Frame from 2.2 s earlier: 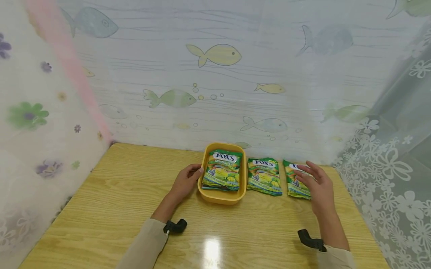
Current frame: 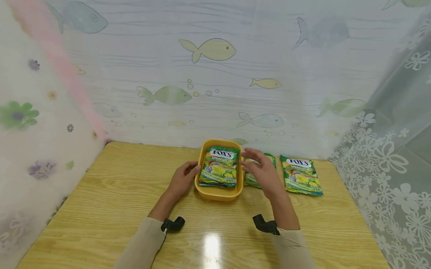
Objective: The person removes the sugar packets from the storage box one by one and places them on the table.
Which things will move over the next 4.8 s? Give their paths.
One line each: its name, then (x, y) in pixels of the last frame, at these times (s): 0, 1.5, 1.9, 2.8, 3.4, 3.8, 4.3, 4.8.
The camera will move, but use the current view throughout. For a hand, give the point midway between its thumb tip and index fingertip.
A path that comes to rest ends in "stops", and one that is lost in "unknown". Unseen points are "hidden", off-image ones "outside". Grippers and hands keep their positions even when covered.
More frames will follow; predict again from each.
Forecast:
right hand: (243, 155) (223, 158) (223, 158) (228, 157) (232, 159) (231, 160) (227, 157) (226, 156)

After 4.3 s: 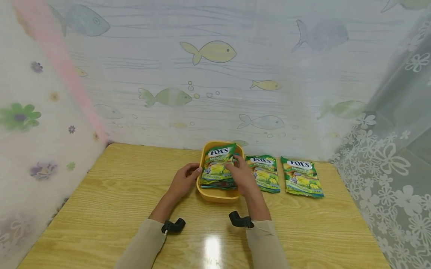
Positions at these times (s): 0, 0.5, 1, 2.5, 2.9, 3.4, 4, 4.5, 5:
green Fox's candy packet: (219, 164) (218, 164) (218, 163) (220, 162) (222, 161) (225, 161) (228, 162) (232, 165) (237, 168)
right hand: (228, 159) (226, 157) (227, 155) (231, 155) (235, 157) (237, 158) (238, 160) (245, 161) (249, 164)

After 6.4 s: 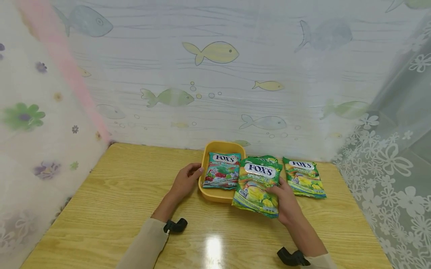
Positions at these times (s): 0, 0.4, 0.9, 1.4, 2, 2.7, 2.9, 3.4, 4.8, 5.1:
green Fox's candy packet: (258, 188) (262, 193) (268, 200) (270, 209) (267, 214) stops
right hand: (265, 179) (270, 184) (275, 191) (273, 197) (269, 201) (273, 202) (273, 204) (282, 203) (278, 189) (273, 186)

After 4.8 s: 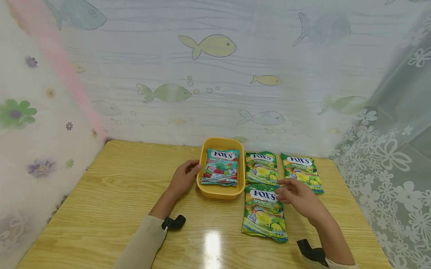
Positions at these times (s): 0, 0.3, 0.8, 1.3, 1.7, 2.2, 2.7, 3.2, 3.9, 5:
right hand: (276, 186) (271, 182) (262, 176) (252, 170) (244, 169) (232, 166) (228, 163) (225, 159) (226, 159) (222, 164)

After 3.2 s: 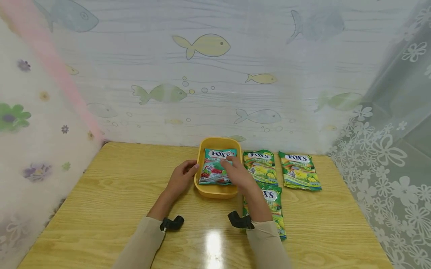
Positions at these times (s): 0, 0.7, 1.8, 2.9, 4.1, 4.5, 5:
teal Fox's mint candy packet: (218, 167) (219, 167) (218, 165) (217, 163) (217, 162) (218, 161) (221, 158)

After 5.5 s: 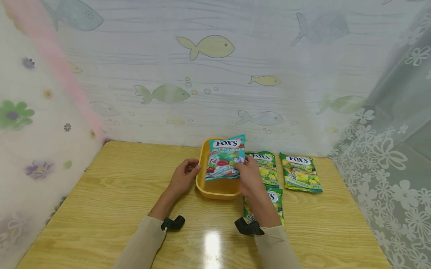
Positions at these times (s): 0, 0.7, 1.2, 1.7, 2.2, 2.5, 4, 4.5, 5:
teal Fox's mint candy packet: (226, 158) (232, 160) (240, 164) (250, 170) (261, 177) (269, 182) (306, 207) (312, 213) (311, 218)
right hand: (236, 157) (243, 161) (249, 164) (257, 168) (266, 173) (275, 176) (310, 190) (315, 197) (315, 203)

